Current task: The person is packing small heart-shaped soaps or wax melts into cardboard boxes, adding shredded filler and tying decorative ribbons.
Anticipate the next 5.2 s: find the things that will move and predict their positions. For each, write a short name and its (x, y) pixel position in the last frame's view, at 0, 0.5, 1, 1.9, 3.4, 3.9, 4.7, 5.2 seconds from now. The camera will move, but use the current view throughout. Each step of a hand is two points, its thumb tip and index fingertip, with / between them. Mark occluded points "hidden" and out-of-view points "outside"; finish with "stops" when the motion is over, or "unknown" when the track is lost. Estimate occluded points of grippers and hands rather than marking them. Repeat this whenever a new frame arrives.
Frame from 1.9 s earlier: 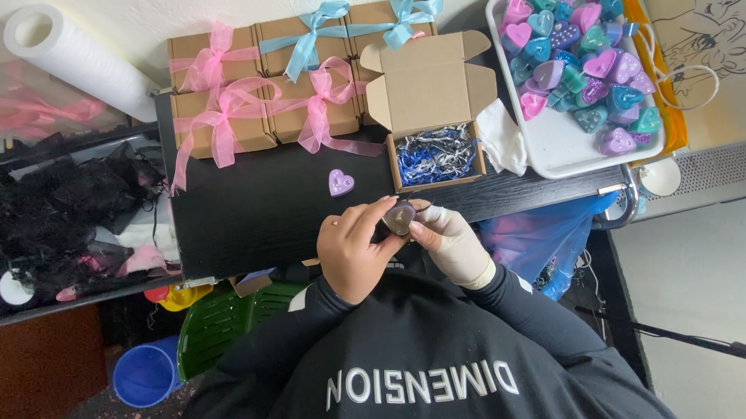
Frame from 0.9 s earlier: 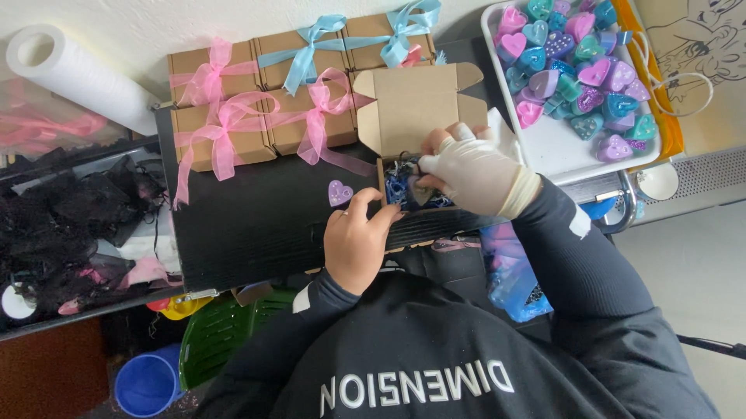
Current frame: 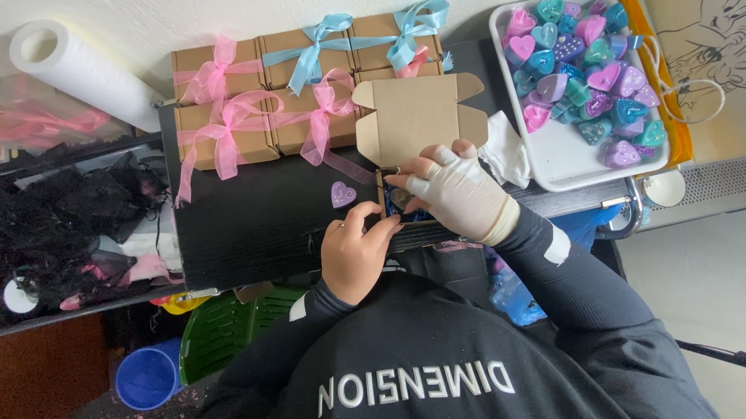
purple heart soap: (343, 194) (343, 194) (343, 194) (343, 194) (396, 243) (420, 251) (403, 243) (387, 245)
black mesh drawstring pouch: hidden hidden hidden hidden hidden (318, 257) (319, 269) (329, 276)
left hand: (395, 228)/(395, 217) (401, 225)/(393, 206) (437, 226)/(404, 160) (423, 230)/(403, 170) (367, 249)/(348, 205) (254, 212)/(299, 191) (261, 242)/(317, 249) (268, 276)/(328, 258)
right hand: (411, 209)/(392, 178) (421, 212)/(400, 175) (427, 208)/(417, 185) (429, 205)/(419, 182) (402, 265)/(383, 211) (428, 272)/(405, 220) (418, 260)/(392, 214) (400, 256)/(373, 214)

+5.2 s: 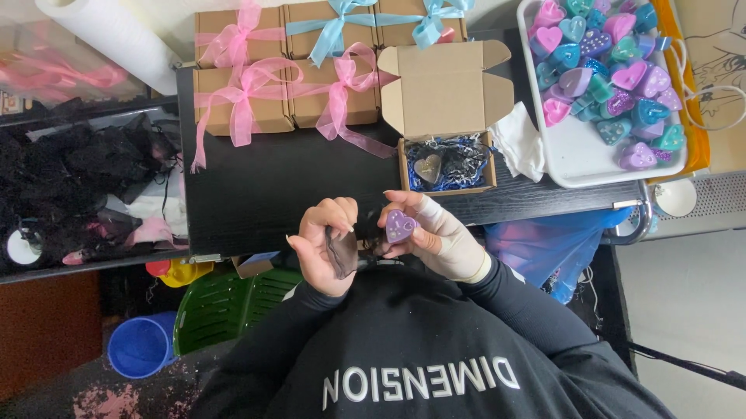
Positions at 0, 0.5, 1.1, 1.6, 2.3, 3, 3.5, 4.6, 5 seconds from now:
purple heart soap: (400, 226) (412, 226) (416, 212) (399, 218) (386, 210) (377, 203) (395, 198) (384, 215) (379, 213)
black mesh drawstring pouch: (345, 248) (378, 206) (382, 212) (385, 215) (387, 210) (386, 202) (395, 206) (393, 215) (394, 215)
left hand: (285, 243)/(344, 231) (395, 256)/(364, 169) (391, 230)/(380, 162) (395, 237)/(388, 166) (393, 227)/(392, 171) (395, 217)/(380, 156) (402, 225)/(391, 163) (393, 228)/(392, 166) (392, 222)/(391, 166)
right hand: (416, 234)/(390, 193) (407, 250)/(402, 200) (415, 237)/(422, 191) (399, 243)/(398, 204) (388, 225)/(405, 201) (393, 217)/(403, 211) (416, 224)/(427, 215) (407, 212)/(407, 180) (430, 213)/(434, 208)

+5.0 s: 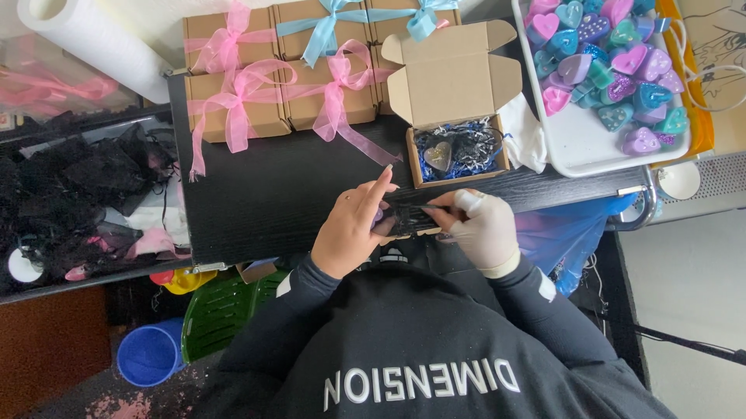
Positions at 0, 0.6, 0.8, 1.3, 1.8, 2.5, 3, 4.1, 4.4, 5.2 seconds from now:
purple heart soap: (379, 215) (381, 214) (381, 213) (383, 212) (382, 213) (420, 214) (458, 201) (445, 182) (445, 182) (447, 171)
black mesh drawstring pouch: (394, 218) (396, 220) (397, 220) (393, 213) (393, 213) (422, 214) (458, 202) (444, 178) (444, 178) (446, 169)
open cardboard box with shredded filler: (451, 113) (451, 113) (451, 113) (451, 113) (451, 113) (451, 113) (451, 113) (433, 136) stops
left hand: (392, 224)/(388, 169) (391, 219)/(397, 172) (391, 217)/(395, 171) (397, 230)/(390, 165) (390, 234)/(380, 174) (431, 224)/(427, 191) (467, 220)/(462, 177) (412, 206)/(414, 202) (410, 188)/(409, 174) (427, 182)/(425, 169)
right hand: (430, 214)/(435, 209) (462, 215)/(467, 215) (408, 253)/(416, 201) (407, 213)/(419, 204) (414, 207)/(420, 203) (434, 213)/(425, 205) (469, 199)/(464, 201) (450, 183)/(460, 162) (449, 185)/(439, 173) (451, 193)/(444, 163)

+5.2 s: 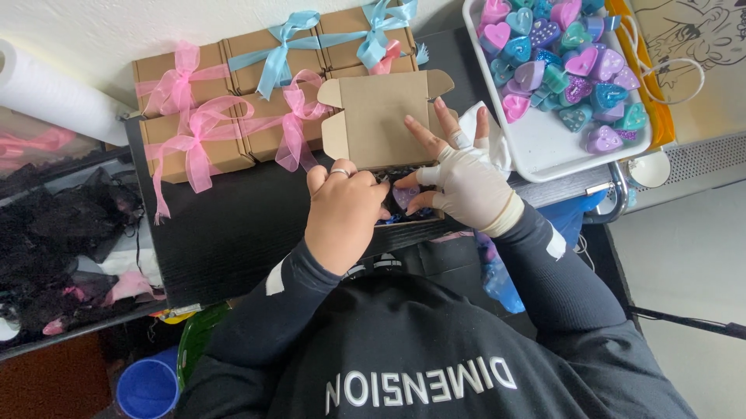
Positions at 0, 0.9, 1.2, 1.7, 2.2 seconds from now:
left hand: (385, 210)/(382, 198) (386, 217)/(384, 178) (377, 225)/(345, 188) (390, 231)/(353, 194) (385, 240)/(320, 164)
right hand: (412, 216)/(403, 187) (423, 222)/(420, 184) (427, 234)/(446, 200) (415, 257)/(428, 193) (444, 206)/(478, 133)

